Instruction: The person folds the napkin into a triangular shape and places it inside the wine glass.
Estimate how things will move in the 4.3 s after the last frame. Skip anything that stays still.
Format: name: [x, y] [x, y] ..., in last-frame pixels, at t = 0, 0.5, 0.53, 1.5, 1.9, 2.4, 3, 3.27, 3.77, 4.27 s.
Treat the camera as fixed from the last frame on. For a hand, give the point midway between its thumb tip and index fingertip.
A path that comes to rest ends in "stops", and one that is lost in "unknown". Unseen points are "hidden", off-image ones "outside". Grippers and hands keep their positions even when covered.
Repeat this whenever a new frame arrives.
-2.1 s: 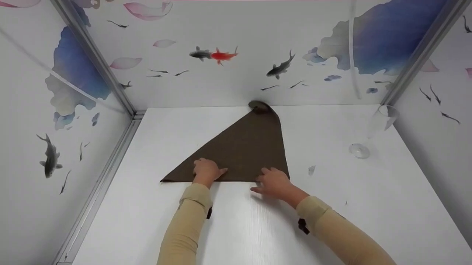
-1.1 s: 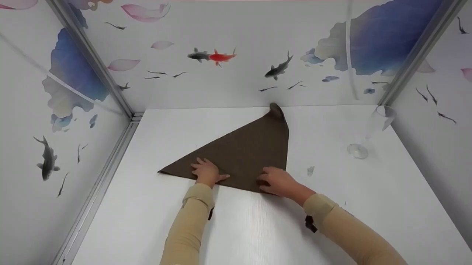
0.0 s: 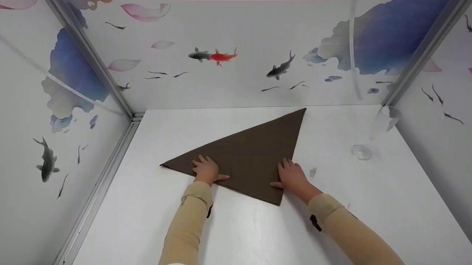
brown cloth napkin: [251, 158] [252, 160] [253, 160] [258, 162] [261, 162] [270, 164] stops
left hand: [222, 167] [222, 167] [222, 167] [228, 169] [232, 170] [239, 169] [245, 170] [248, 173] [255, 185] [267, 201]
right hand: [279, 175] [279, 183] [279, 183] [282, 191] [284, 192] [292, 193] [296, 196] [296, 197] [290, 206] [286, 215]

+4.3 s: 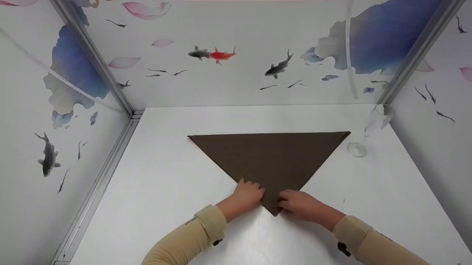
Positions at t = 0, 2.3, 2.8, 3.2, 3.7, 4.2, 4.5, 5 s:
left hand: [264, 196] [272, 200] [270, 202] [271, 202] [270, 198] [271, 195] [270, 198] [272, 204]
right hand: [283, 210] [275, 201] [276, 204] [277, 202] [276, 196] [279, 196] [276, 197] [278, 202]

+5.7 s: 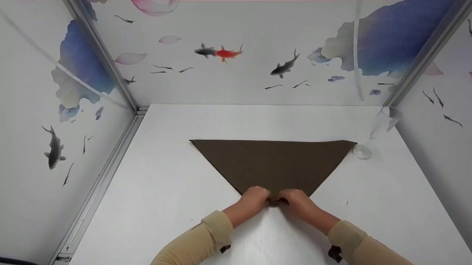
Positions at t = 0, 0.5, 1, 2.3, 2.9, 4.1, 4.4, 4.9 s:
right hand: [278, 201] [283, 200] [283, 201] [285, 196] [286, 203] [291, 200] [290, 197] [290, 203]

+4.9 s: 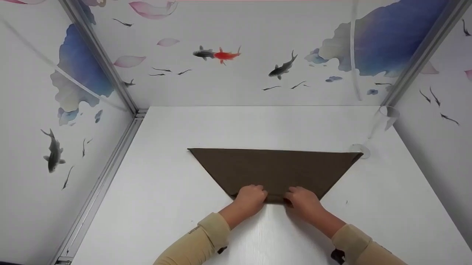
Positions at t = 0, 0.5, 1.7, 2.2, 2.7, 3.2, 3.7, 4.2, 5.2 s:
brown cloth napkin: [275, 174] [275, 178] [275, 176] [275, 180] stops
left hand: [265, 199] [265, 204] [261, 195] [262, 203] [258, 203] [255, 195] [256, 198] [256, 202] [253, 191]
right hand: [290, 203] [291, 206] [294, 198] [294, 203] [294, 204] [295, 197] [297, 200] [299, 204] [300, 195]

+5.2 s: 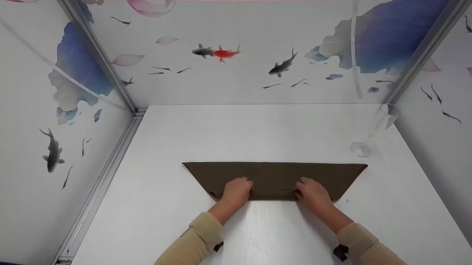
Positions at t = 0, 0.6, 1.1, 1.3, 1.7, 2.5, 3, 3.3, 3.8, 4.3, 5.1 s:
left hand: [253, 190] [251, 197] [250, 199] [249, 196] [251, 190] [254, 194] [254, 199] [252, 197] [250, 189] [247, 187] [248, 198]

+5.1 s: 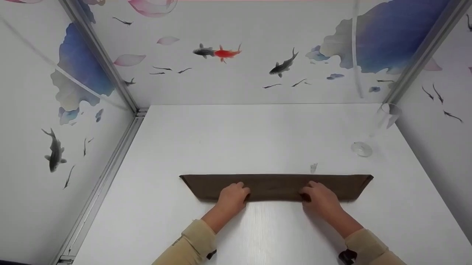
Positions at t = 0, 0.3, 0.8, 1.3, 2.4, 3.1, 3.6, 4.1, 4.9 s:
left hand: [249, 198] [248, 197] [246, 188] [246, 190] [249, 192] [248, 184] [248, 182] [248, 177] [247, 179]
right hand: [306, 199] [308, 198] [308, 190] [308, 188] [307, 189] [306, 182] stops

